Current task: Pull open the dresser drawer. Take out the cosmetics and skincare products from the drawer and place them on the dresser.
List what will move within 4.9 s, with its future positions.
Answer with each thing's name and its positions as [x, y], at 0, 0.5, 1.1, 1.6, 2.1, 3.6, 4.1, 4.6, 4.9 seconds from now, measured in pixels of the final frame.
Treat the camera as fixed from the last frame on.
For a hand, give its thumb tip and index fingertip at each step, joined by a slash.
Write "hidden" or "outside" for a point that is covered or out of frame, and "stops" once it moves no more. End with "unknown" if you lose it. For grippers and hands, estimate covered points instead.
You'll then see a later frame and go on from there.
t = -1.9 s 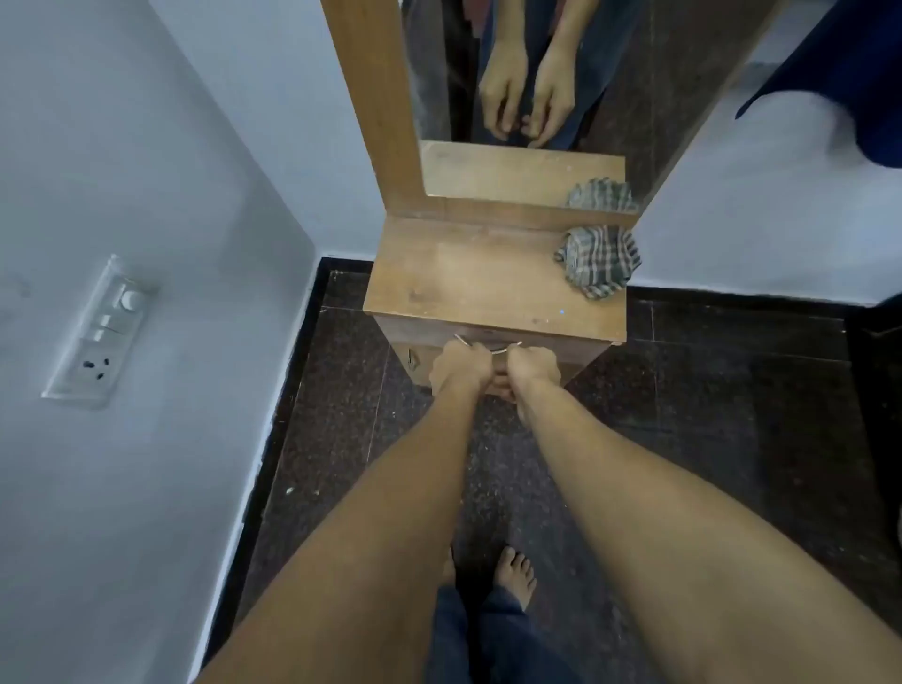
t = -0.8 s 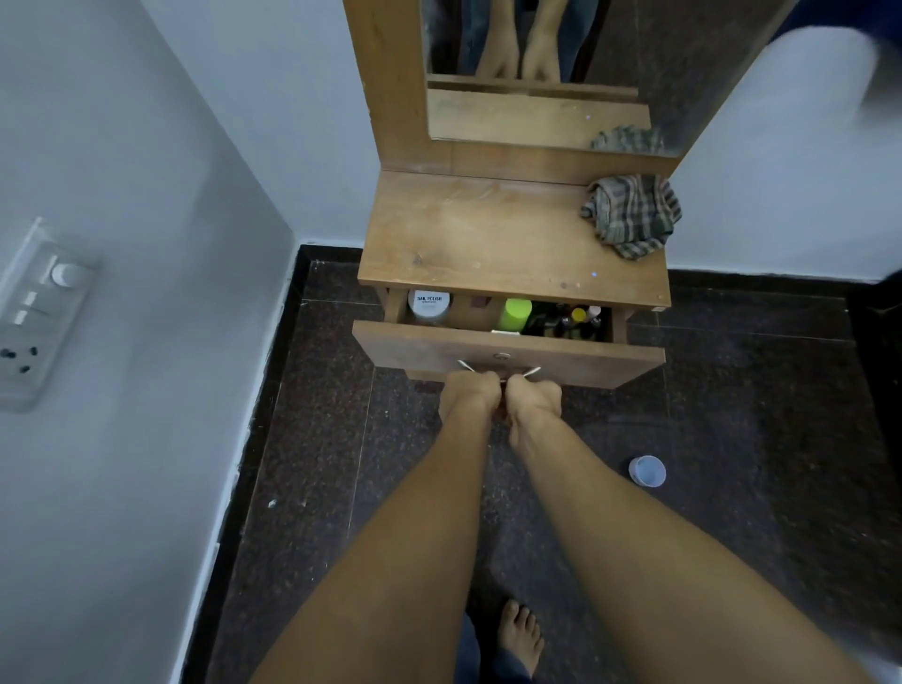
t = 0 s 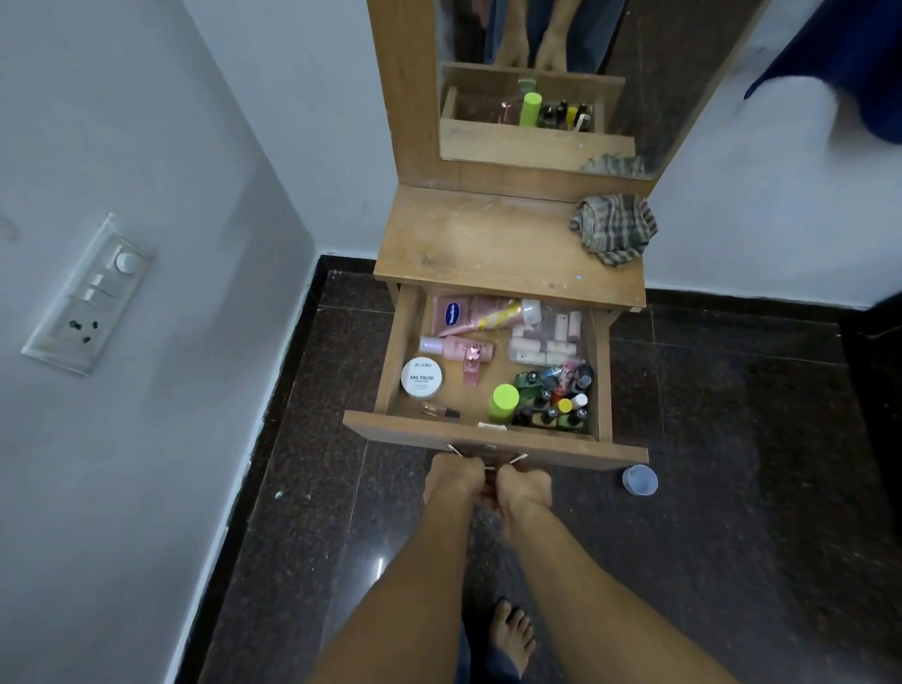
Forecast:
pink lotion tube: [482, 315] [482, 315] [482, 315] [482, 315] [454, 295] [419, 128] [416, 137] stops
left hand: [476, 469]/[485, 478] [478, 490]/[492, 498] [458, 453]/[447, 475] [466, 342]/[468, 338] [451, 330]/[454, 324] [428, 208]/[412, 194] [421, 203]/[403, 193] [399, 251]/[400, 249] [416, 321]/[420, 318]
right hand: [494, 470]/[490, 471] [497, 501]/[488, 495] [492, 478]/[490, 499] [520, 352]/[512, 334] [507, 340]/[501, 334] [422, 195]/[431, 167] [424, 196]/[434, 169] [458, 287]/[454, 284] [456, 352]/[452, 352]

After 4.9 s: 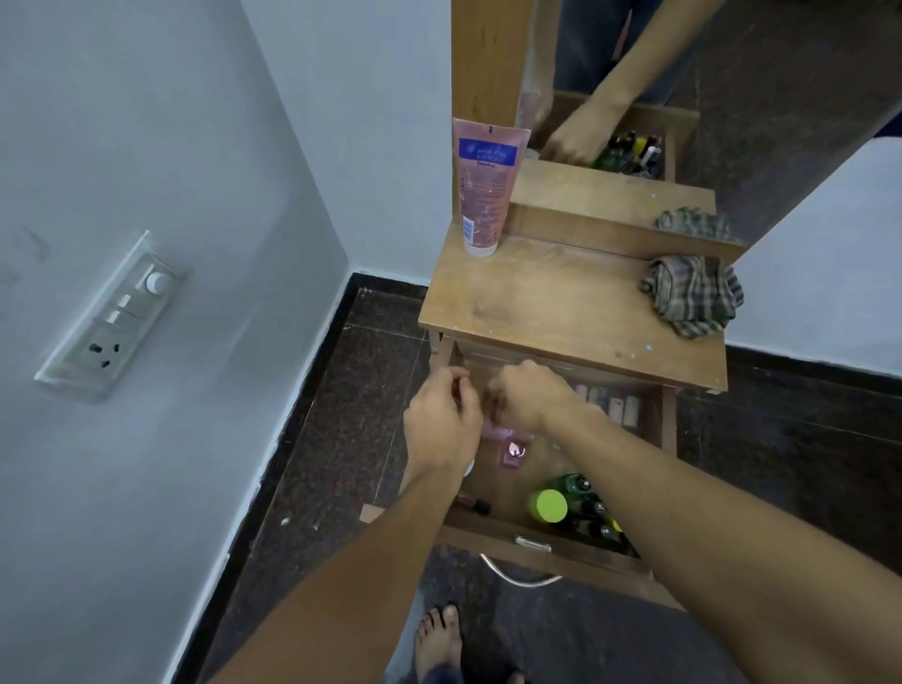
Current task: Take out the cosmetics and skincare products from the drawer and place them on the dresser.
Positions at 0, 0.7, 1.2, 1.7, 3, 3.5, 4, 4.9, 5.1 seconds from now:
pink bottle with white cap: [496, 430] [493, 361] [537, 221] [529, 215] stops
small pink perfume bottle: [514, 451] [514, 451] [514, 451] [514, 451] [516, 364] [465, 242] stops
round white jar: [468, 467] [468, 467] [468, 467] [468, 467] [468, 467] [468, 467] [468, 467] [466, 410] [499, 311]
left hand: [463, 381]/[467, 376] [457, 339]/[456, 321] [507, 299]/[513, 241] [512, 293]/[512, 246] [517, 403]/[500, 366] [466, 259]/[457, 245] [474, 255]/[456, 266] [418, 355]/[421, 344] [423, 323]/[428, 313]
right hand: [503, 416]/[497, 415] [503, 377]/[507, 374] [525, 240]/[535, 224] [524, 238]/[533, 224] [504, 374]/[512, 364] [467, 248]/[465, 230] [480, 260]/[489, 239] [458, 431]/[475, 397] [479, 331]/[503, 302]

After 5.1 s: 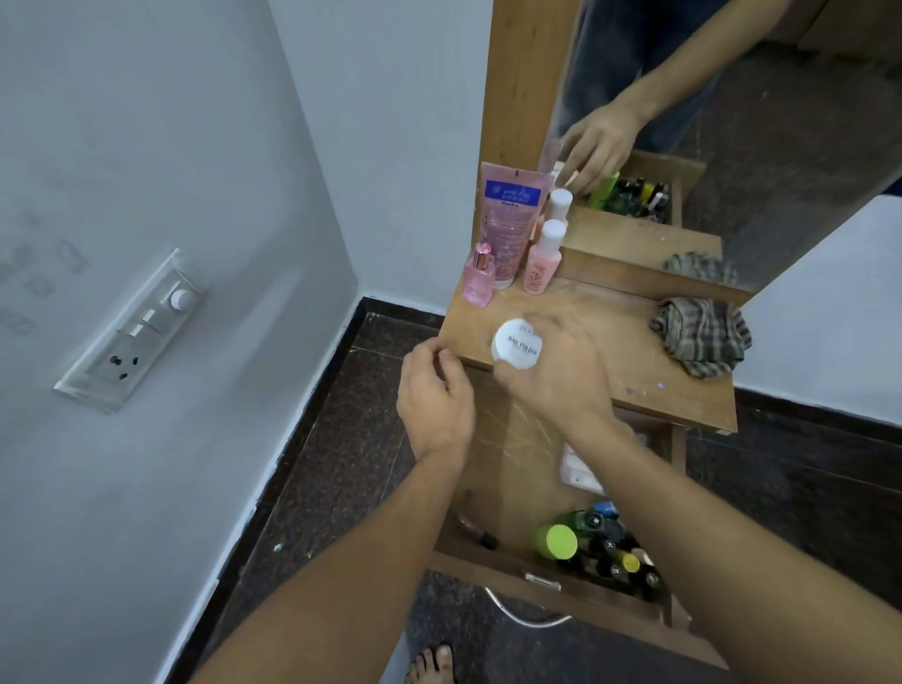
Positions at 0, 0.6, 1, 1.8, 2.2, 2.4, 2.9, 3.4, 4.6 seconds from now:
round white jar: [516, 344] [512, 309] stops
slim amber vial with black cap: [478, 533] [478, 533] [478, 533] [524, 304] [520, 281] stops
lime green cylindrical bottle: [557, 542] [557, 542] [557, 542] [557, 542] [557, 542] [557, 542] [557, 545] [542, 477] [470, 300]
left hand: [441, 353]/[445, 343] [452, 348]/[455, 338] [438, 367]/[441, 354] [451, 355]/[457, 346] [465, 365]/[472, 355] [460, 368]/[466, 358] [498, 439]/[509, 428] [537, 520]/[531, 457] [466, 312]/[462, 315]
right hand: [495, 363]/[518, 336] [503, 326]/[522, 299] [490, 456]/[487, 450] [519, 302]/[524, 300] [518, 280]/[521, 281] [519, 287]/[525, 282] [573, 577]/[547, 535] [551, 498]/[539, 470] [473, 305]/[475, 273]

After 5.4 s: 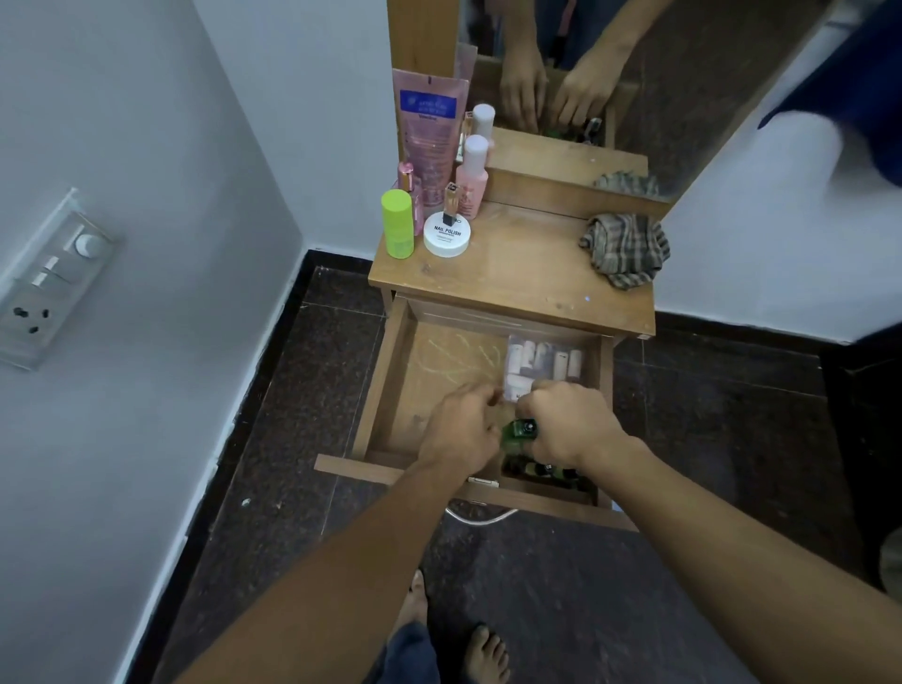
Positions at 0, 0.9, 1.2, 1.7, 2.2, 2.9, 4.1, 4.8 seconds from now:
green glass bottle with black cap: [519, 432] [437, 252] [429, 245] stops
small clear bottle with dark grey cap: hidden hidden hidden hidden hidden [491, 343] [397, 252] [397, 252]
left hand: [493, 426]/[499, 391] [445, 261]/[423, 240] [440, 261]/[414, 240] [440, 284]/[419, 282] [484, 357]/[480, 366] [503, 365]/[487, 326] [398, 286]/[382, 279] [516, 392]/[515, 388]
right hand: [518, 439]/[522, 417] [440, 254]/[438, 236] [432, 244]/[428, 227] [524, 341]/[531, 353] [541, 419]/[558, 394] [487, 333]/[517, 325] [542, 360]/[552, 367] [561, 410]/[570, 382]

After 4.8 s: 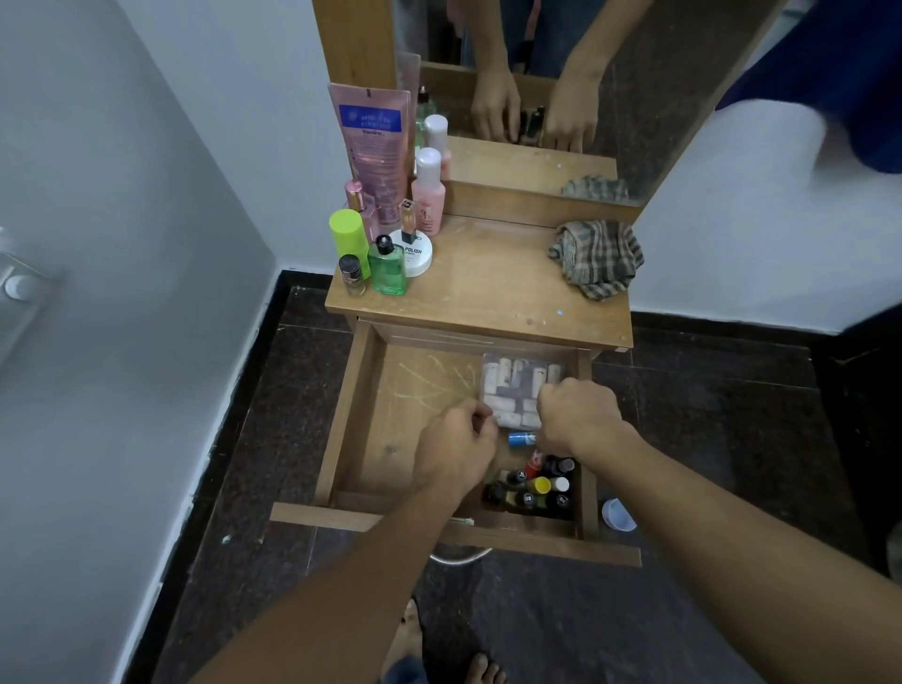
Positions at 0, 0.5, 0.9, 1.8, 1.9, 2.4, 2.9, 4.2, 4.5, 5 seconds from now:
red and pink lip balm: [537, 461] [515, 363] [510, 258] [450, 197] stops
clear nail polish with black cap: hidden hidden hidden hidden hidden [506, 469] [515, 480] [465, 224] [448, 220] [449, 219]
left hand: [490, 416]/[490, 411] [488, 355]/[499, 386] [480, 280]/[492, 282] [472, 294]/[494, 307] [474, 294]/[495, 305] [469, 309]/[485, 324] [474, 442]/[492, 437] [489, 290]/[448, 250] [476, 291]/[451, 263] [470, 306]/[456, 277]
right hand: [539, 432]/[548, 401] [532, 354]/[541, 355] [484, 269]/[493, 262] [453, 216]/[456, 218] [449, 219]/[454, 217] [483, 245]/[488, 234] [517, 481]/[511, 454] [458, 220]/[466, 226] [439, 215]/[449, 218] [466, 235]/[482, 223]

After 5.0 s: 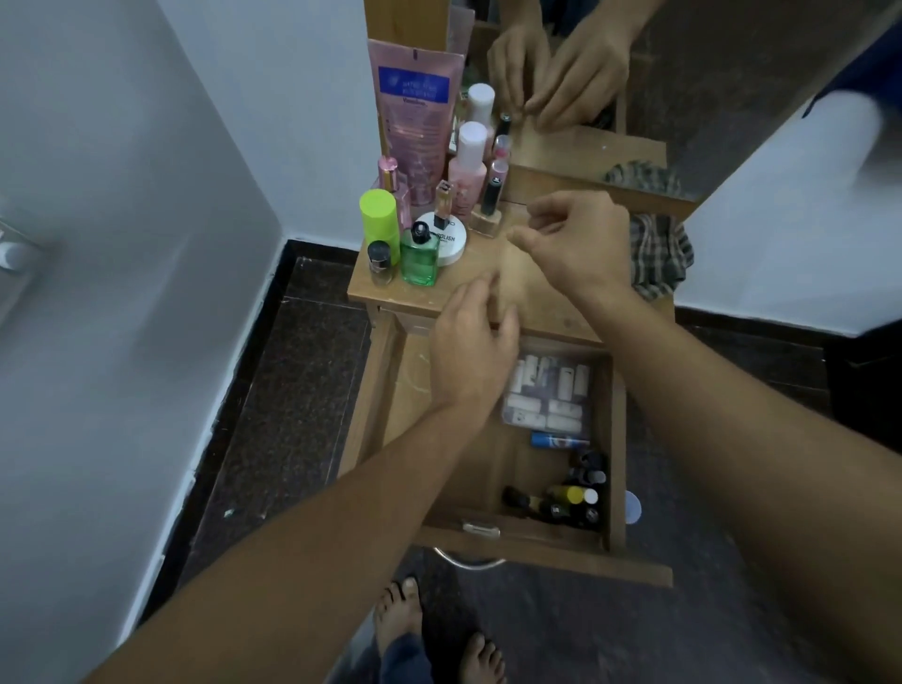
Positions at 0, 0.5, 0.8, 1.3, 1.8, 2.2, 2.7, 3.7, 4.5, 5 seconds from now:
blue lip balm: [560, 441] [560, 441] [546, 374] [517, 236] [482, 217] stops
dark brown nail polish with black cap: [516, 498] [516, 498] [516, 498] [516, 498] [516, 498] [516, 498] [522, 500] [502, 283] [476, 245] [477, 253]
left hand: [509, 304]/[494, 271] [515, 450]/[516, 444] [516, 431]/[515, 438] [506, 335]/[512, 327] [485, 353]/[494, 347] [493, 379]/[501, 379] [523, 528]/[533, 498] [506, 295]/[495, 277] [468, 353]/[464, 376] [579, 531]/[557, 504]
right hand: [509, 225]/[526, 212] [560, 429]/[549, 426] [535, 433]/[526, 423] [514, 223]/[520, 237] [478, 208]/[490, 217] [473, 217]/[494, 219] [557, 371]/[555, 358] [506, 296]/[499, 295] [460, 263]/[476, 245] [568, 385]/[561, 382]

